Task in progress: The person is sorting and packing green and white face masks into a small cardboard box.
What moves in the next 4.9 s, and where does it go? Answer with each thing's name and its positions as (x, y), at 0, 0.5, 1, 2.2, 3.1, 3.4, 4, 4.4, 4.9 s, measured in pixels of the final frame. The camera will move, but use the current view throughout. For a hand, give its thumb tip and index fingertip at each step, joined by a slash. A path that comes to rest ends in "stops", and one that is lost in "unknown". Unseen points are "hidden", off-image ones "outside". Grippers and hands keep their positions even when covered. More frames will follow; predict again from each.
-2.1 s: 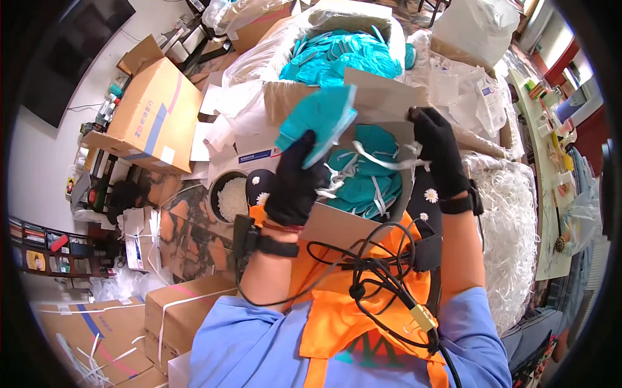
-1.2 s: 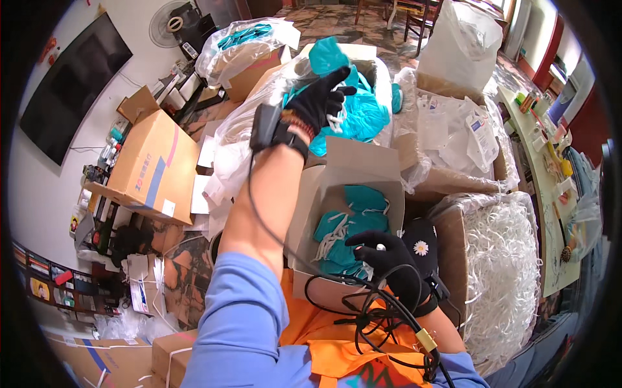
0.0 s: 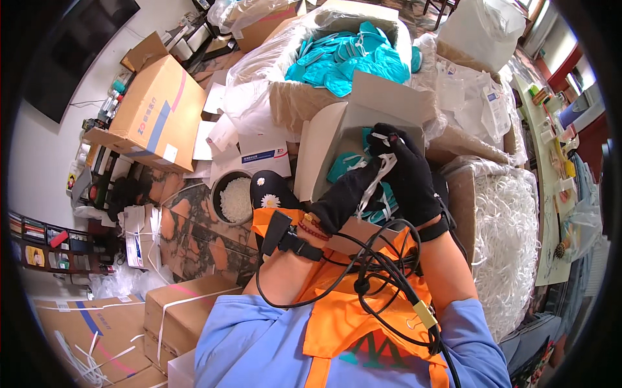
bunch of white elastic straps: (378, 173) (385, 158) (374, 168) (357, 173) (390, 197) (391, 200) (416, 173) (398, 162) (403, 161)
left hand: (379, 184)/(385, 161) (367, 164)/(380, 186) (352, 168)/(360, 171) (353, 144)/(350, 143) (367, 143)/(361, 137) (367, 143)/(360, 138) (379, 135)/(381, 144) (382, 149)/(389, 156) (396, 173)/(407, 168)
right hand: (397, 137)/(382, 130) (420, 134)/(410, 125) (382, 188)/(383, 160) (370, 172)/(365, 181) (405, 169)/(402, 180) (408, 164)/(400, 176) (422, 169)/(417, 164) (411, 160)/(407, 147) (430, 135)/(414, 127)

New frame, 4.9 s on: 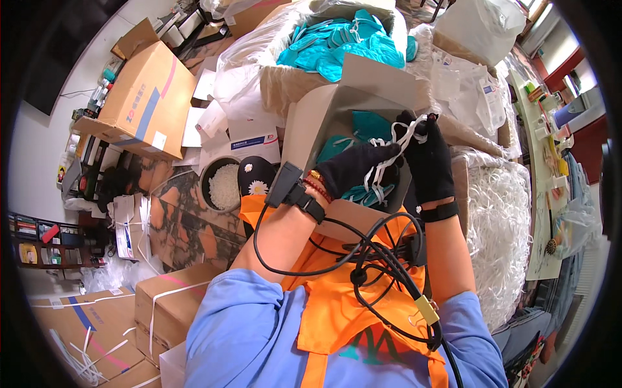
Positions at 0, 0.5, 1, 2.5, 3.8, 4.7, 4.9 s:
bunch of white elastic straps: (397, 148) (394, 155) (403, 146) (393, 150) (389, 147) (395, 150) (370, 138)
left hand: (389, 160)/(400, 155) (384, 170)/(387, 166) (401, 156)/(407, 148) (381, 174)/(379, 182) (377, 174)/(388, 171) (372, 186)/(382, 171) (362, 164)/(365, 152)
right hand: (425, 122)/(409, 114) (415, 138)/(412, 128) (409, 160)/(414, 133) (414, 138)/(404, 142) (410, 127)/(394, 126) (415, 125)/(409, 128) (368, 145)/(374, 137)

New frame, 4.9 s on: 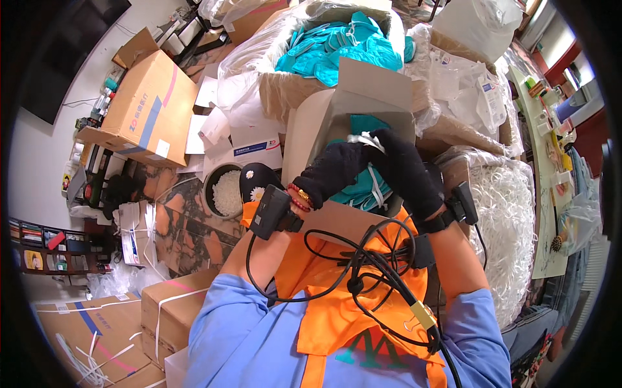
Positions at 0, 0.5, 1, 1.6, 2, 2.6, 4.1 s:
bunch of white elastic straps: (367, 142) (408, 220) (448, 141) (547, 191) (552, 212) hidden hidden
left hand: (361, 168)/(363, 156) (412, 177)/(419, 185) (374, 169)/(381, 151) (345, 138)/(347, 129) (328, 127)/(335, 121) (343, 149)/(347, 143) (352, 50)/(330, 24)
right hand: (365, 149)/(370, 141) (402, 207)/(391, 190) (480, 142)/(477, 123) (559, 192)/(561, 180) (551, 207)/(559, 200) (564, 206)/(567, 207) outside/(379, 7)

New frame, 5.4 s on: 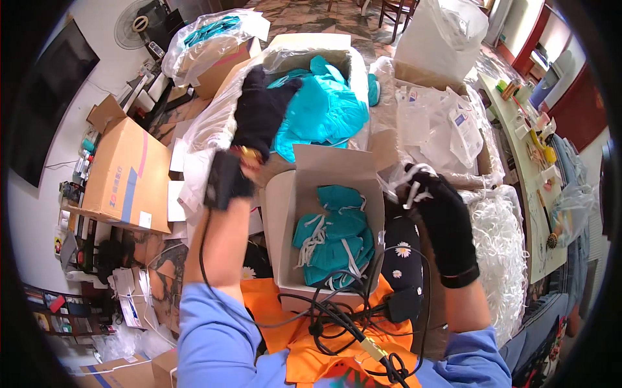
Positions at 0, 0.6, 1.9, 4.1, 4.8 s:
small open cardboard box: (330, 231) (330, 231) (322, 244) (321, 262) (321, 262)
few white elastic straps: (413, 182) (364, 224) hidden hidden hidden
stack of teal face masks: hidden hidden hidden (286, 209) (331, 236)
left hand: (298, 87)/(291, 83) (359, 256)/(360, 250) (344, 295)/(341, 293) (282, 230)/(294, 232) (312, 253)/(319, 242)
right hand: (427, 193)/(418, 176) (374, 238)/(369, 220) (349, 263)/(345, 243) (355, 237)/(350, 230) (365, 219)/(363, 213)

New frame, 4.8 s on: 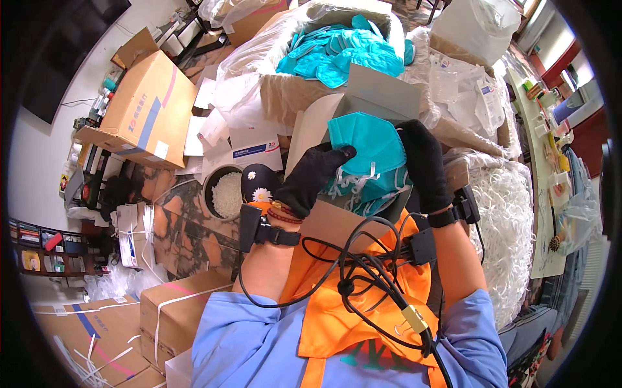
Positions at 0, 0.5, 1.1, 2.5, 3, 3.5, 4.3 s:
stack of teal face masks: (367, 147) (348, 132) (367, 151) (366, 163) (379, 141) (337, 108) (391, 137)
left hand: (349, 157)/(355, 153) (330, 144)/(330, 142) (356, 152)/(351, 148) (340, 160)/(340, 143) (366, 155)/(364, 163) (330, 144)/(332, 140) (363, 149)/(343, 118)
right hand: (400, 136)/(398, 133) (417, 140)/(417, 135) (389, 152)/(392, 134) (383, 161)/(389, 149) (415, 129)/(408, 113) (407, 181)/(395, 199) (405, 141)/(398, 132)

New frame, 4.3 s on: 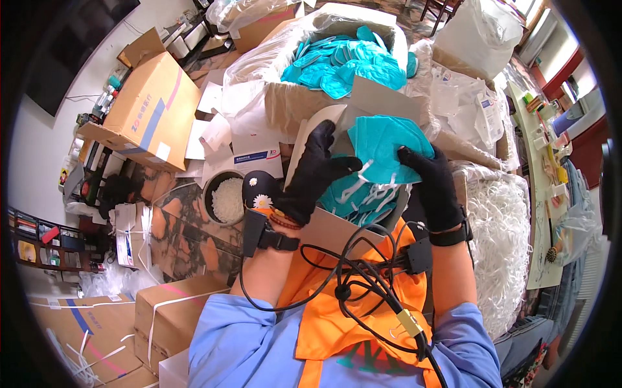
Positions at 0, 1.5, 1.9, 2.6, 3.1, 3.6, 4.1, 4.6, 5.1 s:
stack of teal face masks: (391, 148) (404, 187) (413, 144) (387, 186) (385, 209) (380, 205) (390, 171) (381, 134) (361, 63)
tangle of white elastic straps: hidden hidden hidden hidden hidden hidden (356, 191) (302, 181) (334, 140)
left hand: (363, 159)/(344, 129) (307, 119)/(311, 131) (382, 168)/(388, 165) (376, 172)/(373, 180) (374, 197)/(367, 191) (355, 162)/(378, 167) (351, 184)/(351, 163) (282, 144)/(301, 147) (342, 151)/(347, 147)
right hand: (404, 152)/(397, 143) (395, 200)/(388, 192) (398, 158)/(397, 147) (425, 164)/(426, 141) (385, 197)/(381, 181) (379, 178)/(369, 182) (395, 164)/(377, 156) (405, 119)/(395, 114) (382, 94)/(377, 94)

